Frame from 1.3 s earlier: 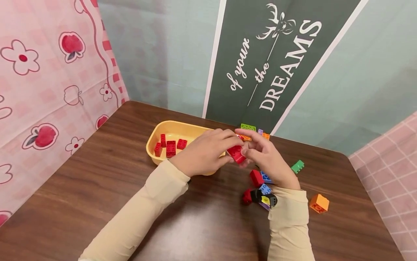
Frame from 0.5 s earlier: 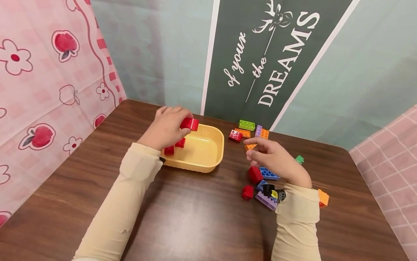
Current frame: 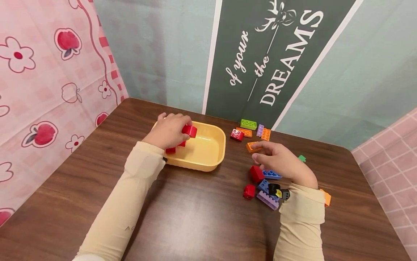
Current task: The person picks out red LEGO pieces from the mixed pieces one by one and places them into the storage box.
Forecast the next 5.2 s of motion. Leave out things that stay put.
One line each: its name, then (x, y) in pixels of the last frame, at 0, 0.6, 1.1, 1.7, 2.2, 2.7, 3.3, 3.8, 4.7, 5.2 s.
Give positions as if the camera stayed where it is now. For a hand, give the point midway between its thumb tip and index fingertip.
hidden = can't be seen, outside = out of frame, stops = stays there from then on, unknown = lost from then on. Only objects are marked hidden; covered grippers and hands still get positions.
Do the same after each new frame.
red LEGO brick: (190, 131) (196, 145) (196, 148) (193, 152) stops
red LEGO brick: (256, 173) (256, 173) (257, 176) (253, 170) (231, 146) (205, 130) (200, 143) (202, 147) (199, 143) (197, 141)
left hand: (193, 133) (196, 146) (196, 148) (202, 140) (234, 142) (212, 133) (203, 144) (205, 150) (197, 152) (196, 154)
right hand: (256, 153) (259, 159) (259, 174) (256, 169) (237, 145) (237, 136) (238, 141) (239, 141) (240, 142) (248, 162)

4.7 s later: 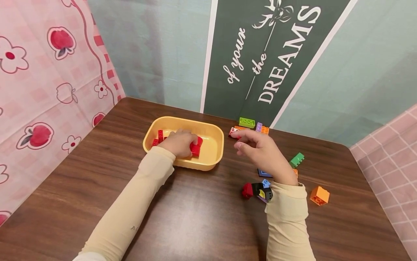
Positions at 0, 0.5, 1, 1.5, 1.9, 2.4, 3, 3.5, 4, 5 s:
red LEGO brick: (247, 191) (247, 191) (245, 190) (234, 187) (234, 156) (226, 140) (185, 142) (174, 153) stops
red LEGO brick: (234, 132) (234, 132) (234, 132) (234, 132) (234, 132) (234, 132) (234, 132) (234, 132) (236, 129) (241, 125)
left hand: (195, 151) (195, 153) (178, 129) (159, 126) stops
right hand: (238, 141) (247, 161) (252, 184) (235, 185) (235, 159) (229, 139) (187, 144) (180, 153) unknown

